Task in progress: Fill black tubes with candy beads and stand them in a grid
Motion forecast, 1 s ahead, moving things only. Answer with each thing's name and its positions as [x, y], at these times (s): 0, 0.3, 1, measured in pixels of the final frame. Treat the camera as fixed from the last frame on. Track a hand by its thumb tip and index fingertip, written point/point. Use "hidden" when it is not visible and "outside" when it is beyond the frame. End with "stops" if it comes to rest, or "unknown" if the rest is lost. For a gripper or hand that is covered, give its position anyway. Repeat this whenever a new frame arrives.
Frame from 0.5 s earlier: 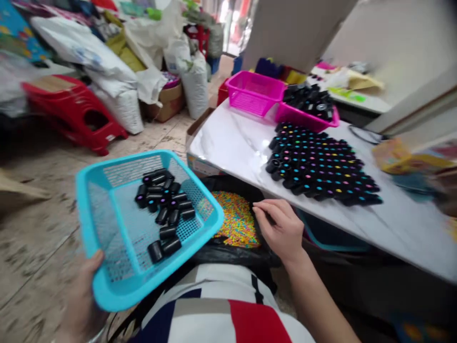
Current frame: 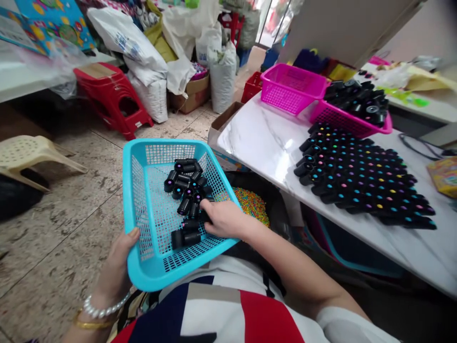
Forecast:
blue plastic basket: [177, 210] [163, 207] [164, 204]
black tube: [205, 215] [255, 203] [250, 220]
left hand: [143, 226]/[150, 218] [129, 221]/[133, 213] [131, 219]/[135, 214]
right hand: [206, 221]/[201, 211] [253, 200]/[250, 197] [256, 222]/[242, 216]

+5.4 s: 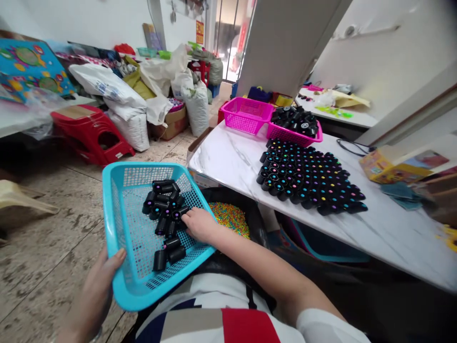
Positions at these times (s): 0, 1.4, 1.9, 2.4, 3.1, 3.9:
black tube: [184, 223] [243, 227] [337, 226] hidden hidden hidden
black tube: hidden hidden hidden hidden [173, 247] [240, 237]
right hand: [186, 226]/[185, 224] [243, 233]/[240, 222] [328, 227]/[344, 230] [310, 222]/[311, 220] [178, 251]/[168, 241] [241, 244]/[235, 233]

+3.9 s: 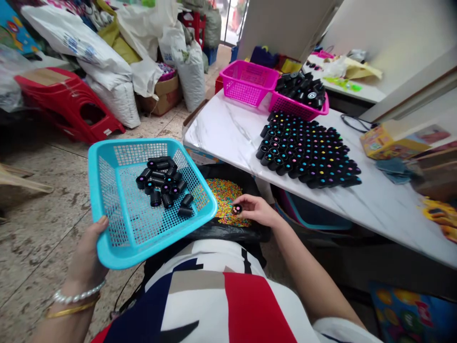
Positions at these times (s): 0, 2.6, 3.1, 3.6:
blue plastic basket: [149, 198] hidden hidden [152, 207]
right hand: [238, 215]/[233, 205] [232, 208]/[228, 207] unknown

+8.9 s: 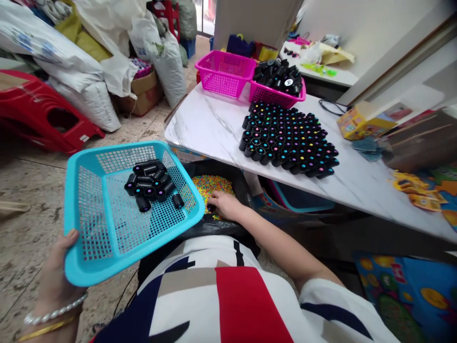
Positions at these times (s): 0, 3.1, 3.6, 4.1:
right hand: [217, 207]/[208, 205] [353, 137]/[348, 137] [365, 134]/[354, 133] [262, 187]/[256, 182]

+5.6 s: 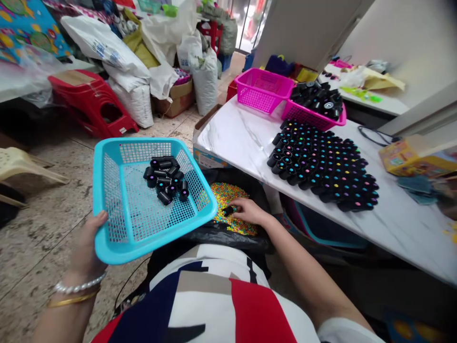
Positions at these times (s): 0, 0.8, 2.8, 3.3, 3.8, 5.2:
blue plastic basket: [151, 196] [155, 196] hidden hidden [173, 201] [153, 198]
black tube: [229, 211] [232, 212] [266, 150] hidden hidden hidden
black tube: hidden hidden hidden hidden [196, 199] [234, 218]
right hand: [232, 215]/[226, 207] [235, 214]/[228, 210] [241, 156]/[242, 147] [245, 145]/[248, 137] [197, 204]/[197, 197] [237, 221]/[230, 217]

